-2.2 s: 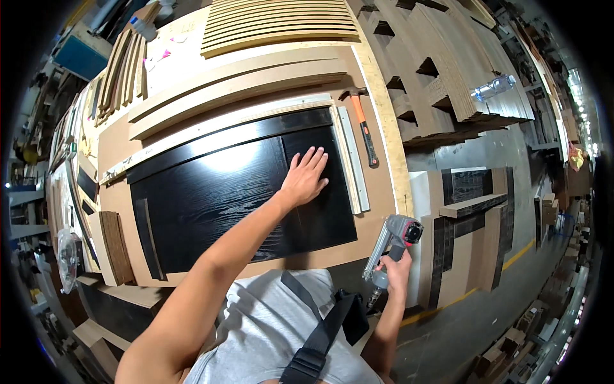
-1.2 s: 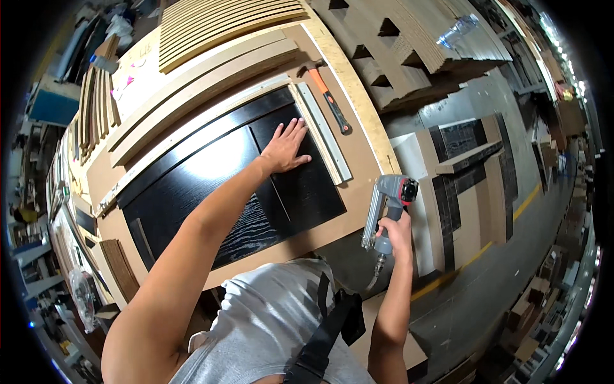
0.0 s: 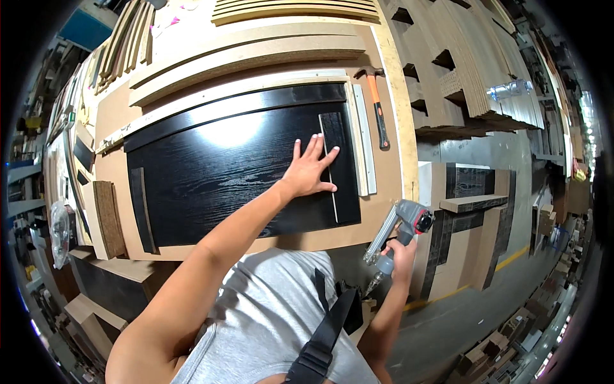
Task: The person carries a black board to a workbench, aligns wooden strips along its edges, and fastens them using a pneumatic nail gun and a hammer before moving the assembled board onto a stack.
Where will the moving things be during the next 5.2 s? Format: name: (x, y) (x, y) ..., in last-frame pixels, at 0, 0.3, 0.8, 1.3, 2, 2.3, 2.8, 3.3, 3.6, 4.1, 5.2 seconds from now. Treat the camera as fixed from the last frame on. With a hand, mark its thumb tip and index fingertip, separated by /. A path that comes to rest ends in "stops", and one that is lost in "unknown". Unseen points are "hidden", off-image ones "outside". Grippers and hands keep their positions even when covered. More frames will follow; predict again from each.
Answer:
grey and red pneumatic nail gun: (401, 230) (403, 230) (387, 148) (360, 108) (379, 147) (366, 157) (375, 171) (369, 221) (368, 222) (366, 243) (211, 244)
short black wooden strip: (338, 167) (344, 155) (339, 149) stops
short black wooden strip: (140, 211) (140, 211) (140, 211) (140, 211) (140, 211) (140, 211) (140, 211) (140, 211) (140, 211) (140, 211) (140, 227)
left hand: (334, 189)/(336, 148) (343, 180)/(343, 139) (342, 178)/(346, 136) (344, 178)/(347, 139) (343, 177)/(332, 124) (344, 177)/(332, 125) (344, 177)/(336, 126) (341, 173)/(335, 122) unknown
right hand: (390, 241)/(394, 229) (389, 243)/(394, 231) (386, 176)/(382, 158) (358, 131)/(354, 124) (373, 178)/(371, 162) (361, 186)/(358, 177) (368, 199)/(365, 192) (364, 248)/(364, 245) (363, 249)/(362, 245) (356, 268)/(359, 263) (213, 270)/(215, 256)

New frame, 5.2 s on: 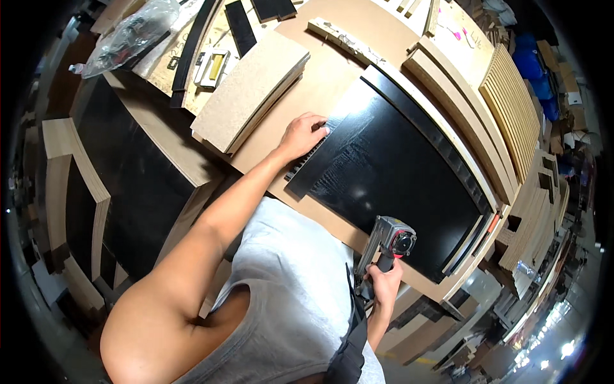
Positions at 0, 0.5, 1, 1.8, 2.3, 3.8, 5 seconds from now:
grey and red pneumatic nail gun: (387, 248) (392, 233) (392, 230) (405, 204) (406, 124) (401, 114) (396, 111)
short black wooden strip: (319, 163) (338, 144) (337, 127) (346, 123) (346, 126) (347, 126) (347, 131)
left hand: (327, 130)/(325, 121) (347, 157)/(337, 122) (348, 119)/(340, 97) (362, 99)/(358, 90) stops
right hand: (370, 267)/(377, 256) (375, 253)/(381, 245) (375, 252)/(381, 244) (389, 228)/(393, 220) (399, 143)/(400, 132) (393, 132)/(392, 122) (388, 133)/(387, 125)

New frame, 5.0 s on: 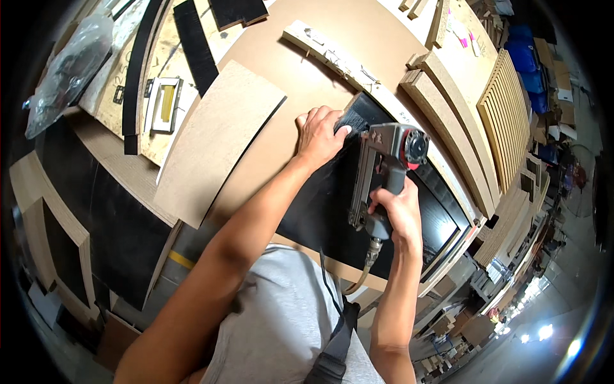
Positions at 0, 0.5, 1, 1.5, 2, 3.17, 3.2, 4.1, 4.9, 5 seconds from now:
grey and red pneumatic nail gun: (389, 163) (350, 264) (298, 282) (310, 267) (308, 255) (289, 281) (290, 281) (432, 314) (440, 291) (440, 288)
short black wooden strip: (328, 165) (322, 163) (313, 170) stops
left hand: (346, 128)/(341, 113) (288, 207)/(282, 194) (286, 208)/(281, 202) (286, 206)/(282, 201) (286, 206)/(282, 203) (286, 206)/(281, 202) (285, 206)/(280, 202) (292, 203)/(270, 186) (275, 191)/(246, 177) (277, 189)/(244, 175)
right hand: (376, 193)/(376, 178) (357, 259)/(358, 251) (339, 262)/(341, 256) (344, 246)/(346, 230) (341, 232)/(341, 212) (317, 265)/(318, 254) (316, 265)/(317, 253) (408, 293)/(416, 284) (422, 282)/(424, 283) (424, 275)/(428, 279)

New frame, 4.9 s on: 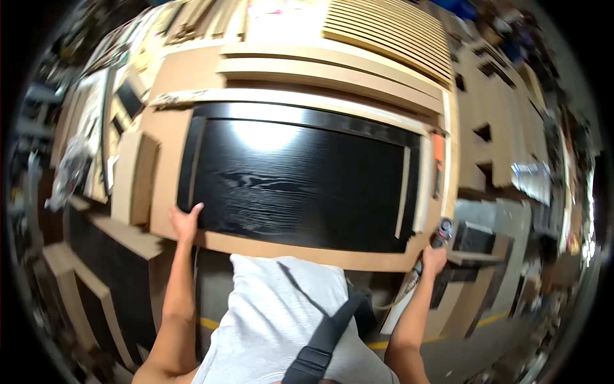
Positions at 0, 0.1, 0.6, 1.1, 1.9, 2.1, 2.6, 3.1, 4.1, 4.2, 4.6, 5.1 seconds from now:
orange-handled claw hammer: (438, 160) (438, 160) (438, 160) (437, 156) (432, 125) (265, 86) (162, 175) (169, 178) (409, 185) (439, 192) (449, 174) (447, 164)
left hand: (198, 205)/(178, 203) (199, 203)/(175, 202) (197, 200)/(177, 203) (189, 203)/(169, 208) (204, 201)/(182, 203) (208, 200)/(187, 202) (213, 200)/(193, 201) (211, 201)/(191, 203) (196, 199)/(177, 206) (193, 201)/(172, 208) (259, 128)/(241, 103) (290, 78)/(295, 57)
right hand: (429, 246)/(438, 247) (428, 236)/(440, 239) (431, 230)/(443, 241) (437, 178)/(442, 184) (427, 113)/(424, 113) (270, 97)/(279, 100) (160, 172)/(170, 163) (169, 174)/(181, 165) (406, 196)/(409, 196) (432, 204)/(436, 198) (446, 183)/(451, 176) (444, 188)/(452, 184)

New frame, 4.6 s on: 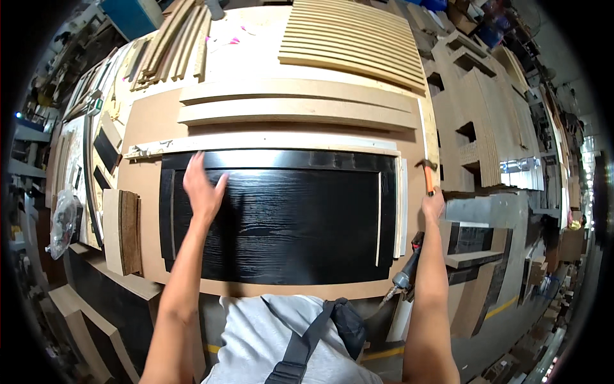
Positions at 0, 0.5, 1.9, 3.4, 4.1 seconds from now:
long black strip with tan back: (299, 108) (299, 108) (274, 270) (279, 257) (280, 255)
left hand: (223, 176)/(201, 154) (249, 115)/(250, 91) (171, 269)/(153, 265) (164, 258)/(162, 258) (165, 257)/(164, 257)
right hand: (427, 195)/(433, 186) (424, 202)/(432, 196) (387, 278)/(399, 269) (377, 261)/(390, 256) (380, 258)/(389, 255)

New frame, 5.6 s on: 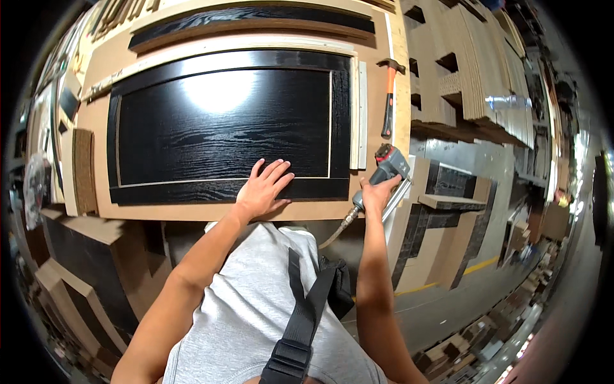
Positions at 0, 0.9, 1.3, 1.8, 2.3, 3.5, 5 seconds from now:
grey and red pneumatic nail gun: (388, 173) (355, 211) (351, 210) (322, 210) (278, 209) (205, 207) (131, 197)
left hand: (289, 201)/(292, 175) (289, 203)/(293, 177) (289, 203)/(293, 177) (257, 202)/(258, 173) unknown
right hand: (364, 179)/(403, 178) (349, 233)/(350, 231) (347, 231)/(347, 232) (322, 234)/(322, 228) (283, 233)/(284, 226) (219, 232)/(222, 228) (148, 216)/(152, 210)

